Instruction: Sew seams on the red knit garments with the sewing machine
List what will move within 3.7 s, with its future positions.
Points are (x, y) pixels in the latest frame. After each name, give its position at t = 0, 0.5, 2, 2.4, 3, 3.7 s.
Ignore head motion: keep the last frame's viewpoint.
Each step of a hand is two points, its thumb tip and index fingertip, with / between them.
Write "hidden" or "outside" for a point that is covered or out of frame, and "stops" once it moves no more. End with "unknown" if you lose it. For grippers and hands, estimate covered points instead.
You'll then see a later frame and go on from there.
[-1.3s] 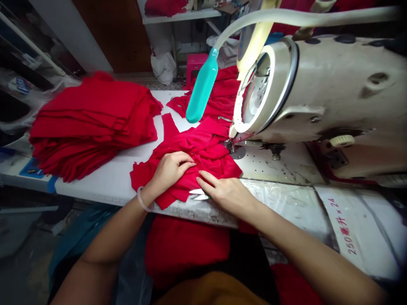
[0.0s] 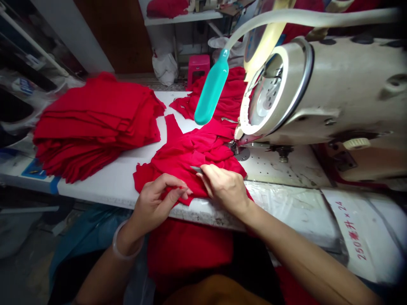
green-handled scissors: (199, 171) (228, 199) (348, 188) (346, 190) (340, 195) (340, 195)
red knit garment: (189, 159) (194, 165) (195, 172) (184, 158) (184, 153) (179, 157)
left hand: (181, 191)/(185, 193) (191, 199)/(194, 169) (185, 206)/(174, 188) (151, 167)/(152, 154) (174, 181)/(174, 171) (135, 189)/(127, 178)
right hand: (201, 174)/(204, 172) (231, 198)/(223, 189) (327, 187)/(334, 167) unknown

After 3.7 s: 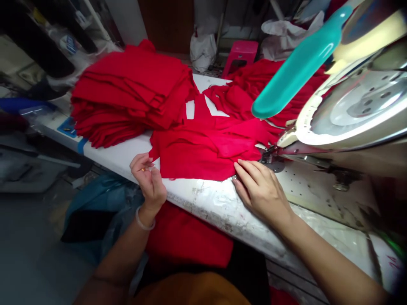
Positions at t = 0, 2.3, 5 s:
red knit garment: (203, 148) hidden (281, 102)
right hand: (236, 180)/(235, 165) (277, 217)/(283, 205) (242, 211)/(237, 204)

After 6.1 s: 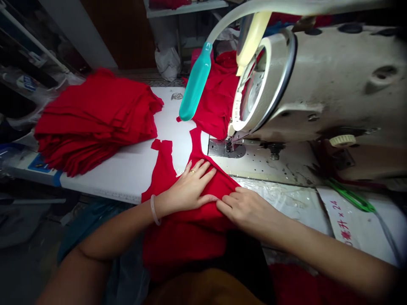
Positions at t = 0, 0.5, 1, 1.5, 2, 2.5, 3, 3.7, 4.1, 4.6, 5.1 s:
red knit panel with straps: (197, 199) (233, 183) (224, 184) (224, 182) (224, 182) (224, 182) (224, 182) (224, 182) (239, 186) (235, 189) (234, 186)
red knit fabric piece: hidden hidden hidden (200, 254) (209, 251) (216, 262) (198, 251) (198, 171) (205, 162) (204, 170) (200, 155)
left hand: (218, 199)/(217, 172) (192, 175)/(188, 144) (181, 198)/(202, 161) (213, 233)/(221, 233) (208, 253)/(210, 249) (228, 248)/(229, 245) (186, 209)/(186, 205) (222, 145)/(222, 145) (229, 143)/(225, 143) (225, 158)/(229, 155) (215, 182)/(227, 183)
right hand: (223, 201)/(222, 209) (318, 251)/(297, 234) (251, 192)/(259, 202) (239, 265)/(238, 270) (233, 245)/(238, 251) (234, 267)/(237, 269) (221, 254)/(228, 248) (237, 188)/(224, 184) (238, 180)/(230, 180) (236, 181)/(229, 181) (245, 191)/(238, 184)

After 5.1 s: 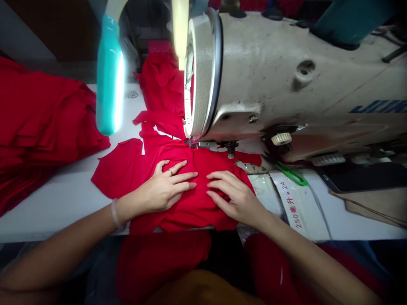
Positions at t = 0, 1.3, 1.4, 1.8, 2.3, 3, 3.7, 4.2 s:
red knit panel with straps: (202, 188) (202, 172) (202, 173) (193, 177) (209, 200) (211, 192) (216, 202) (219, 203)
red knit fabric piece: (159, 165) (149, 149) (149, 149) (149, 154) (172, 198) (171, 173) (179, 210) (182, 201)
left hand: (182, 189)/(195, 187) (182, 158)/(191, 158) (181, 157)/(190, 157) (184, 156)/(191, 150) (186, 169)/(192, 161) (185, 202)/(191, 198) (158, 183)/(163, 171) (179, 211)/(183, 192)

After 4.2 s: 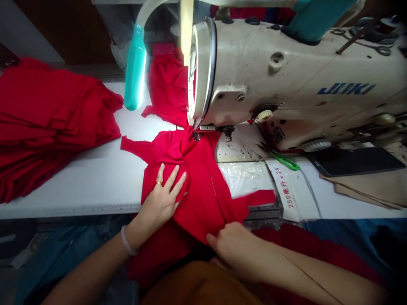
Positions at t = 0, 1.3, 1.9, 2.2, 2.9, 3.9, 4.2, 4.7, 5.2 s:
red knit panel with straps: (219, 188) (221, 174) (221, 165) (218, 184) (215, 177) (215, 168) (216, 169) (215, 168) (214, 185)
red knit fabric piece: (186, 182) (183, 171) (183, 166) (181, 155) (183, 143) (185, 156) (185, 155) (185, 156) (182, 152)
left hand: (183, 193)/(187, 176) (194, 204)/(204, 199) (194, 194)/(204, 189) (184, 186)/(202, 175) (184, 154)/(197, 149) (203, 176)/(196, 178) (201, 173)/(205, 170) (207, 178)/(208, 176) (200, 182)/(205, 177)
right hand: (214, 245)/(215, 236) (212, 207)/(205, 201) (216, 195)/(204, 178) (226, 179)/(210, 166) (224, 240)/(220, 238) (195, 214)/(194, 194) (194, 213)/(193, 195) (194, 213)/(193, 196) (214, 168)/(201, 161)

